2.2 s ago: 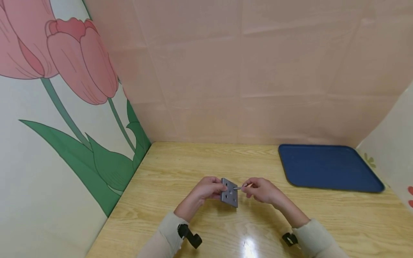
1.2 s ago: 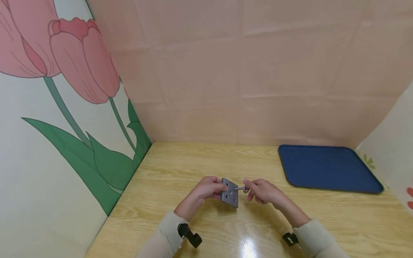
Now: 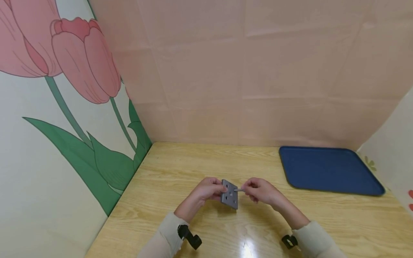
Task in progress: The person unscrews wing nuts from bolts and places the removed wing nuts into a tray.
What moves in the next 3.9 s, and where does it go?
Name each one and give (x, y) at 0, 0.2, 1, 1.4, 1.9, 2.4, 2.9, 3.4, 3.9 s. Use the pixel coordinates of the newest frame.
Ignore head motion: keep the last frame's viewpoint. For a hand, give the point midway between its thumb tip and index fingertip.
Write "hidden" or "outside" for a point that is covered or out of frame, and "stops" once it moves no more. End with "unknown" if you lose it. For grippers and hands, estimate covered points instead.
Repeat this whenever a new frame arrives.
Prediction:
gray metal plate with holes and bolt: (230, 194) (230, 194) (230, 194) (234, 197) (236, 199) stops
small metal wing nut: (245, 189) (245, 189) (247, 189) (250, 187) (258, 180) (279, 169) (292, 167) (294, 168) hidden
left hand: (234, 189) (234, 188) (234, 189) (235, 192) (238, 196) (239, 197) (239, 200) (237, 202) (236, 202)
right hand: (250, 189) (250, 190) (254, 190) (257, 187) (266, 182) (286, 170) (301, 168) (303, 170) (296, 163)

